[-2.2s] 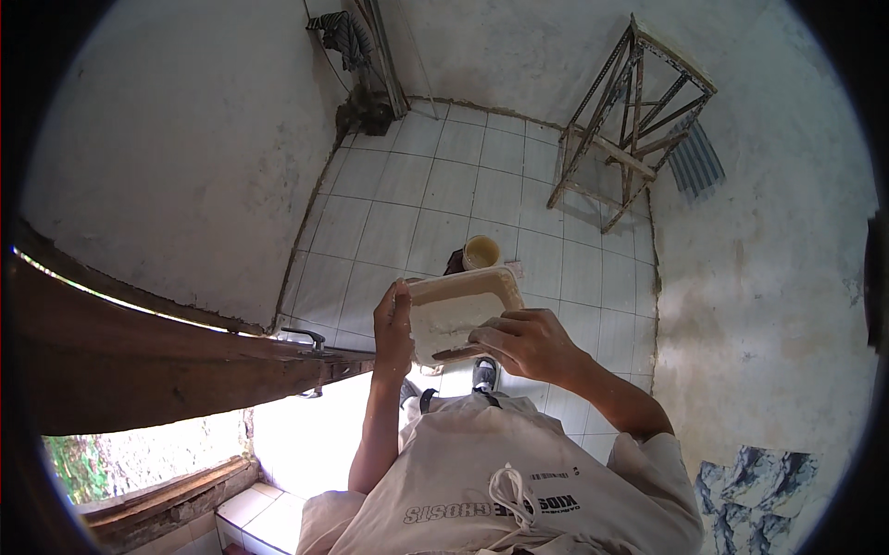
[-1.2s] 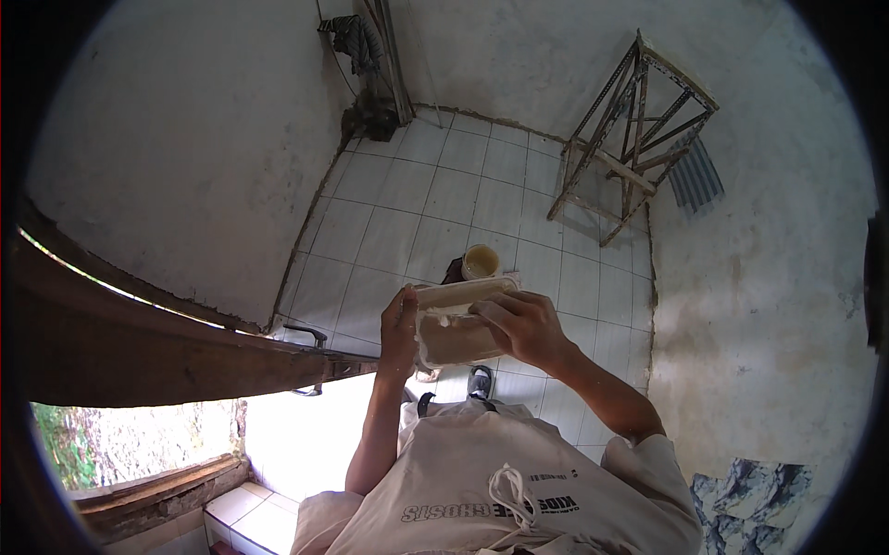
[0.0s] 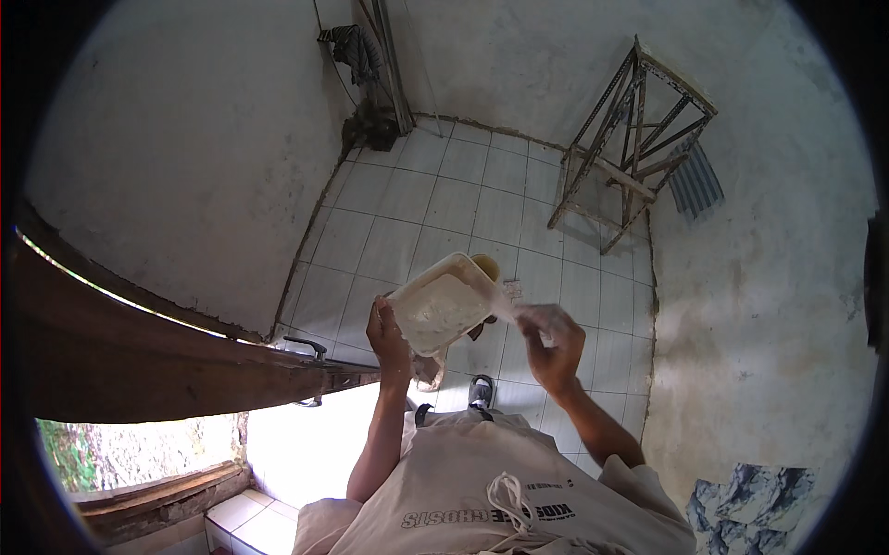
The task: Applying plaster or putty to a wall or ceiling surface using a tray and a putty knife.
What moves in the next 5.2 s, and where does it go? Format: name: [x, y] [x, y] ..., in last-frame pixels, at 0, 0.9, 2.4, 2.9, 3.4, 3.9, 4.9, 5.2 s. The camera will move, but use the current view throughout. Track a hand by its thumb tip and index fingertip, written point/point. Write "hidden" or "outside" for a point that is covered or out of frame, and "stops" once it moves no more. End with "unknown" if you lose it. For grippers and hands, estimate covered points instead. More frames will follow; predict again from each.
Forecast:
rectangular plastic putty tray: [442, 304] [427, 290] [460, 318] [456, 334] stops
putty knife: [506, 308] [502, 318] [475, 296] [450, 315] [453, 344] [450, 327] [460, 321] [469, 342]
left hand: [382, 301]/[400, 303] [369, 310]/[389, 304] [400, 300]/[421, 305] [406, 303]/[425, 307] [401, 302]/[420, 304] [408, 304]/[431, 309] [401, 303]/[420, 310] [400, 303]/[420, 309]
right hand: [521, 326]/[518, 318] [518, 321]/[519, 316] [498, 306]/[496, 294] [475, 336]/[463, 320] [479, 346]/[472, 334] [477, 341]/[472, 329] [477, 331]/[471, 319] [492, 335]/[482, 326]

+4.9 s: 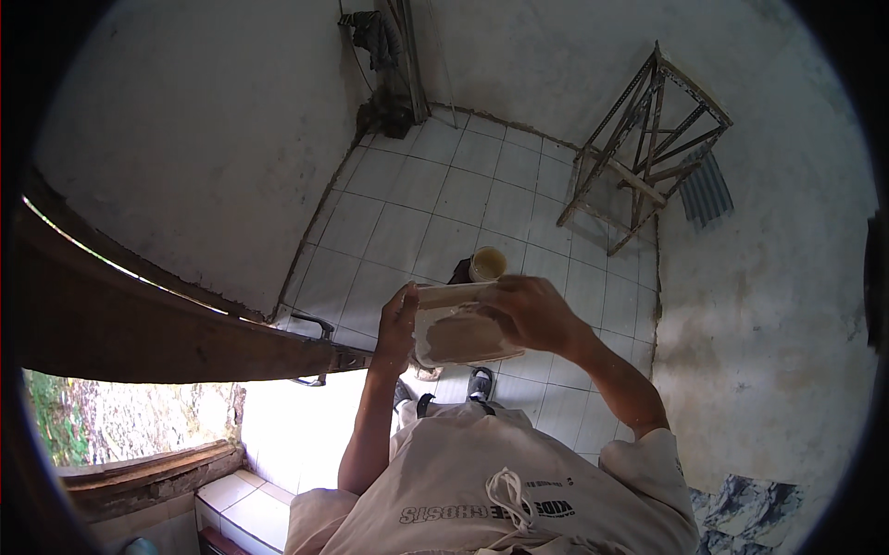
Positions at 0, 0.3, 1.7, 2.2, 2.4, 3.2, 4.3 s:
putty knife: [469, 307] [478, 328] [459, 314] [449, 338] [449, 325] [442, 339] [446, 314]
right hand: [486, 317]/[481, 305] [501, 322]/[492, 312] [483, 328]/[481, 317] [479, 341]/[477, 336] [482, 335]/[477, 325] [472, 348]/[458, 334] [483, 327]/[471, 312]

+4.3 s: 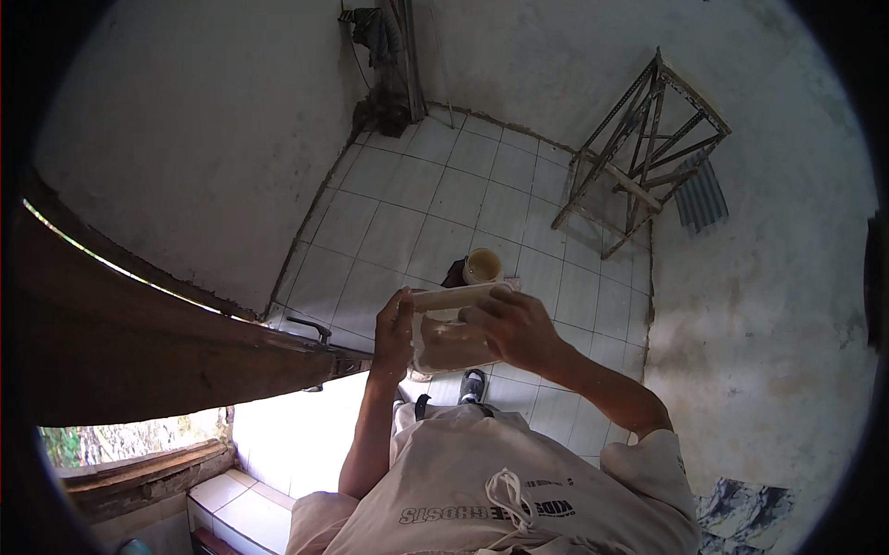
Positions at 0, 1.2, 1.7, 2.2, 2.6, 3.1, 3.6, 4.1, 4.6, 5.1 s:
rectangular plastic putty tray: [460, 327] [464, 326] [461, 330] [463, 331] [456, 329] [454, 311] [453, 305] [451, 308] stops
putty knife: [447, 321] [442, 340] [464, 353] [464, 312] [445, 345] [461, 320] [467, 304] [477, 286] stops
left hand: [404, 292]/[421, 299] [416, 294]/[430, 299] [404, 293]/[420, 297] [406, 296]/[423, 304] [402, 297]/[418, 301] [392, 294]/[413, 299] [390, 294]/[410, 299] [391, 295]/[411, 302] [389, 294]/[408, 299] [383, 297]/[403, 300]
right hand: [484, 334]/[472, 320] [470, 349]/[456, 334] [482, 348]/[476, 336] [487, 317]/[480, 306] [476, 351]/[469, 339] [492, 334]/[481, 318] [494, 320]/[485, 308] [499, 304]/[493, 287] [495, 300]/[490, 286] [495, 301]/[494, 293]

